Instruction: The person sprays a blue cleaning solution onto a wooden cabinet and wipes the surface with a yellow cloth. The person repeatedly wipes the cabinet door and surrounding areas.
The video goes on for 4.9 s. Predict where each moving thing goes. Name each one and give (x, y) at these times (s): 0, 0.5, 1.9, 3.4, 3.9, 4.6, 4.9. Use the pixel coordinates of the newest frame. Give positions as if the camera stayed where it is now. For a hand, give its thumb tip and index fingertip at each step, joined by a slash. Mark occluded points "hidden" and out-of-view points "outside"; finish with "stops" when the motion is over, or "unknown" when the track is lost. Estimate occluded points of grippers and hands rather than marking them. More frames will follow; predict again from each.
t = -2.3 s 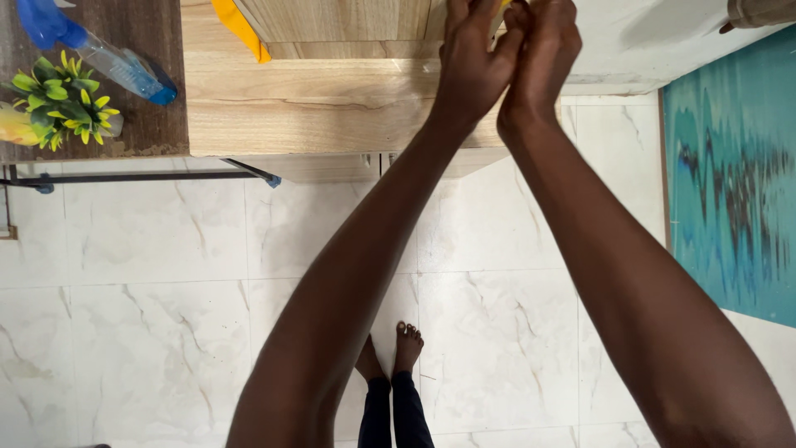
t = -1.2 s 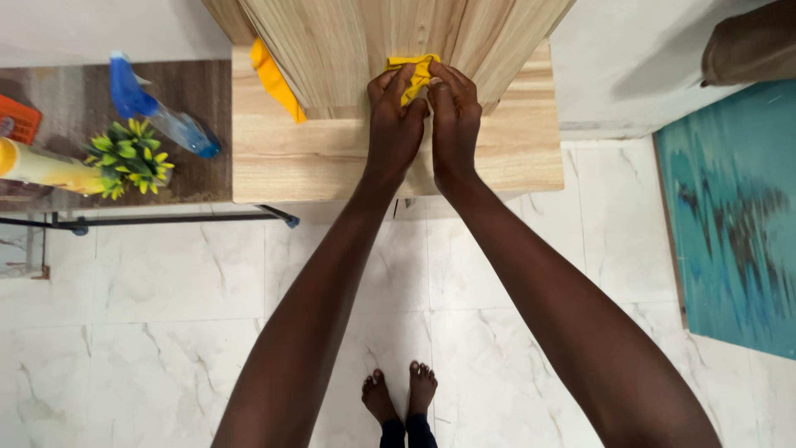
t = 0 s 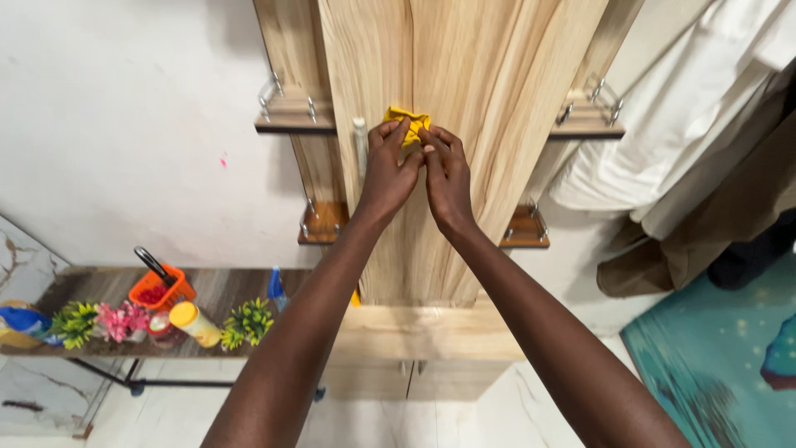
yellow cloth: (408, 123) outside outside outside outside outside outside
left hand: (418, 152)/(405, 119) (412, 22)/outside outside outside outside outside outside
right hand: (431, 145)/(420, 132) (434, 24)/outside outside outside outside outside outside

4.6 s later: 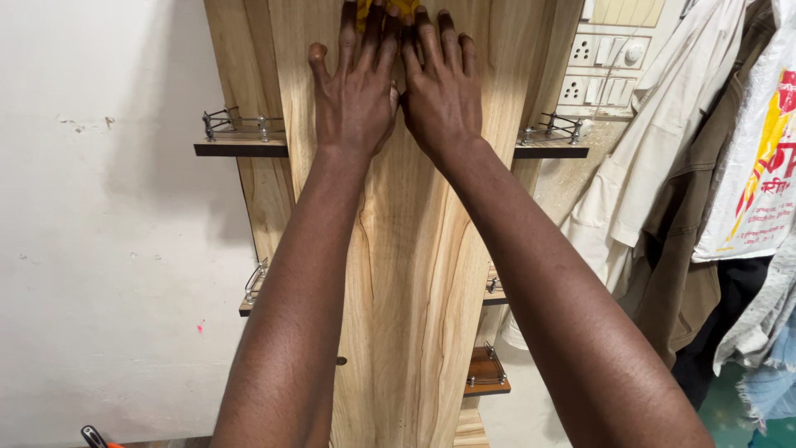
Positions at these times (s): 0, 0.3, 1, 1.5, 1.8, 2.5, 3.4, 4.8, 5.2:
yellow cloth: (389, 9) (387, 4) outside outside outside hidden (519, 22) (456, 98) (436, 56)
left hand: (383, 83)/(388, 17) (389, 79)/(390, 15) (419, 52)/outside (480, 36)/outside (500, 34)/outside (525, 34)/outside (491, 88)/(520, 37) (435, 137)/(466, 106) (414, 98)/(441, 64)
right hand: (412, 85)/(411, 31) (412, 80)/(409, 29) (419, 57)/outside (477, 46)/outside (497, 69)/(525, 14) (534, 63)/outside (522, 71)/(521, 80) (466, 131)/(471, 124) (448, 92)/(452, 72)

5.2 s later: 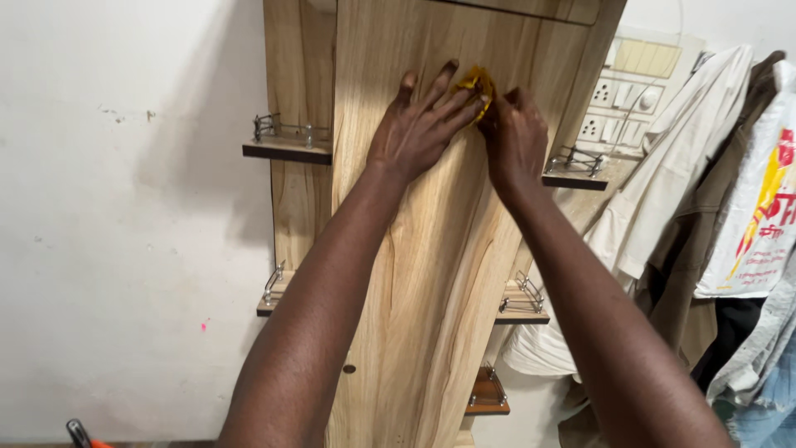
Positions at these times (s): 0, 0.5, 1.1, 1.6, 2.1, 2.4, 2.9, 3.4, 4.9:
yellow cloth: (476, 88) (448, 65) (392, 24) (390, 13) outside outside (556, 8) hidden (469, 96)
left hand: (451, 123)/(479, 96) (427, 121)/(448, 76) (375, 86)/(388, 36) (385, 71)/(386, 18) (401, 56)/outside (451, 66)/(461, 0) (531, 74)/(557, 21) (524, 101)/(518, 99) (446, 136)/(458, 91)
right hand: (484, 121)/(490, 105) (462, 91)/(461, 63) (412, 83)/(409, 45) (386, 101)/(406, 29) (402, 66)/(418, 6) (455, 72)/(473, 15) (533, 100)/(565, 38) (536, 123)/(550, 104) (439, 169)/(479, 109)

